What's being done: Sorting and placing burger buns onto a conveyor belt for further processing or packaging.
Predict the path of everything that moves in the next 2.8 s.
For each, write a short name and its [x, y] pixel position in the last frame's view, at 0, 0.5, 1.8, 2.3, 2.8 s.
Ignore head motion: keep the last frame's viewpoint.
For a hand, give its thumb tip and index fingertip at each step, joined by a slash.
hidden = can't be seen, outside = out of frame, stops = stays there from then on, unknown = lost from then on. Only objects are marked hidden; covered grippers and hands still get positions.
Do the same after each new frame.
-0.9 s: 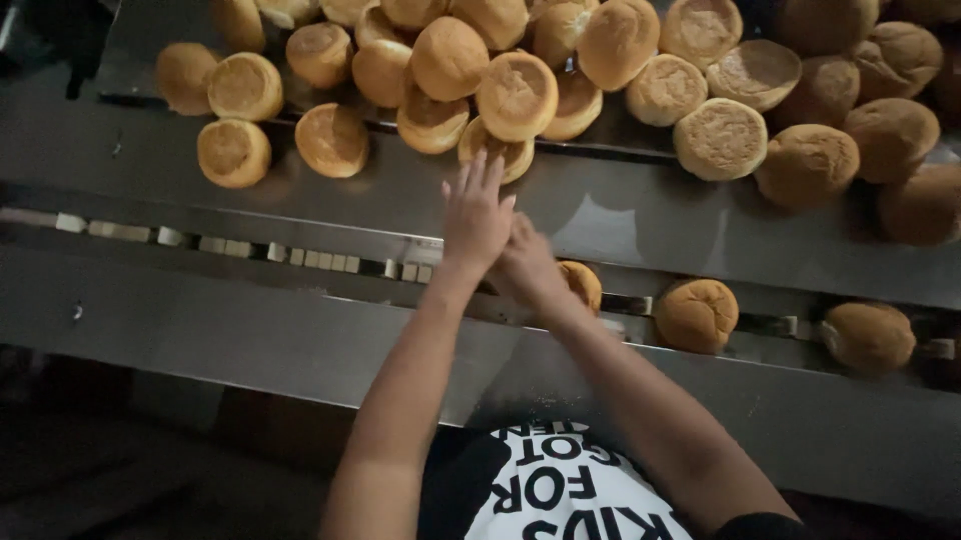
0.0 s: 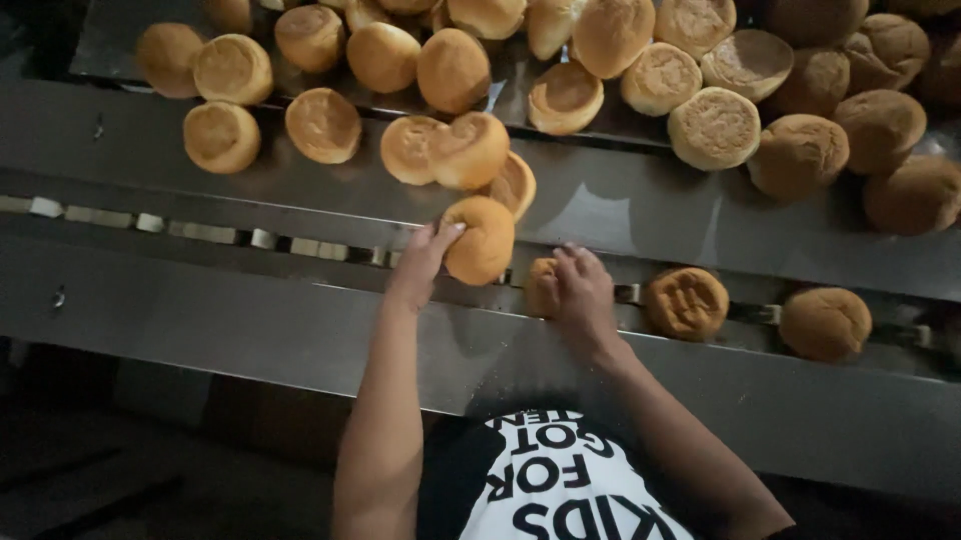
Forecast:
golden burger bun: [510, 185] [537, 221] [771, 302] stops
golden burger bun: [479, 240] [440, 306] [533, 279] stops
golden burger bun: [468, 150] [468, 150] [465, 172] [350, 245] [411, 255]
golden burger bun: [547, 288] [853, 322] stops
pale-bottomed burger bun: [715, 127] [715, 127] [700, 126] [629, 187] [560, 286]
left hand: [467, 223]/[467, 218] [419, 280]/[423, 277] [468, 212]/[442, 173] [360, 290]/[319, 265] [471, 258]/[469, 252]
right hand: [546, 276]/[557, 247] [537, 233]/[543, 227] [659, 173]/[702, 108] [655, 180]/[650, 173] [590, 265]/[551, 256]

